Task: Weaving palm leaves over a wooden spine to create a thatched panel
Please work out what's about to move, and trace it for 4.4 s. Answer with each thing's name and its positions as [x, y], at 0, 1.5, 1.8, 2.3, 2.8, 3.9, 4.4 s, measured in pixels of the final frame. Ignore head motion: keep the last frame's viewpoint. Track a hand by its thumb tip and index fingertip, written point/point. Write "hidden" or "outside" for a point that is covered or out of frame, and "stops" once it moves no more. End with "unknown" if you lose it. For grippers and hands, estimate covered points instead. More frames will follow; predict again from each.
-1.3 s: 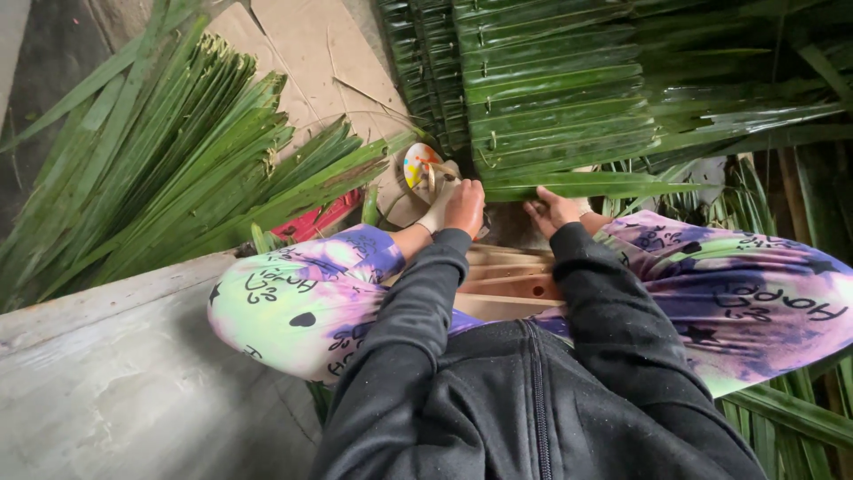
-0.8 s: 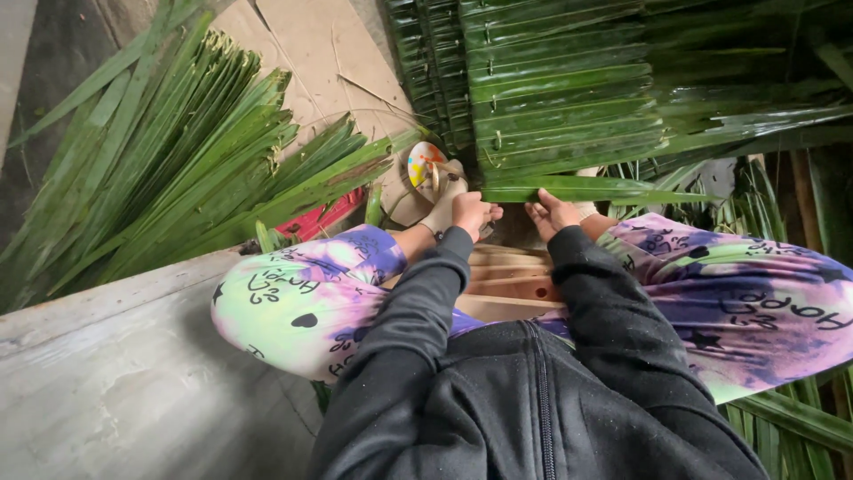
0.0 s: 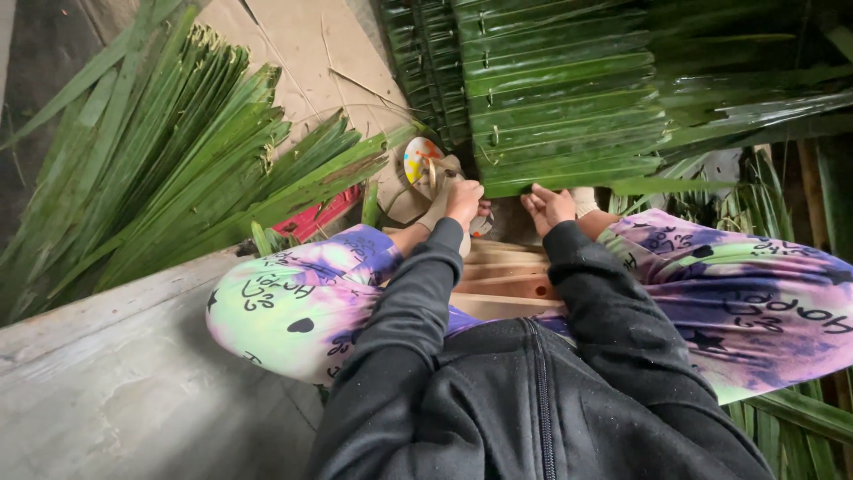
woven palm leaf panel: [562, 88] [558, 99] [562, 99] [572, 89] [581, 85] [639, 31] [635, 18]
left hand: [483, 184]/[481, 181] [478, 193]/[479, 190] [480, 193]/[481, 191] [496, 190]/[495, 191] [505, 190]/[501, 190] [594, 128]/[578, 134] [612, 133]/[594, 133]
right hand: [530, 185]/[548, 182] [500, 196]/[506, 193] [502, 192]/[507, 187] [534, 197]/[541, 191] [553, 175]/[551, 190] [592, 183]/[612, 178] [605, 160]/[621, 174]

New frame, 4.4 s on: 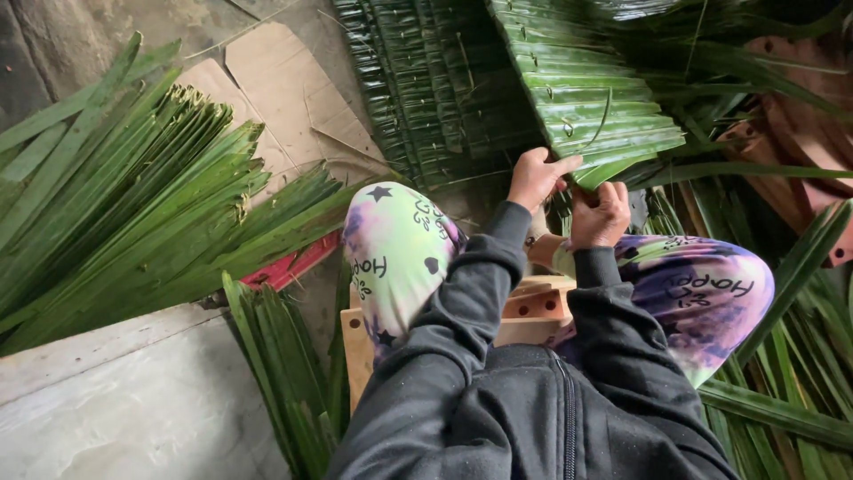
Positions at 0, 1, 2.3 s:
left hand: [582, 161]/[564, 165] [553, 168]/[537, 172] [556, 169]/[544, 175]

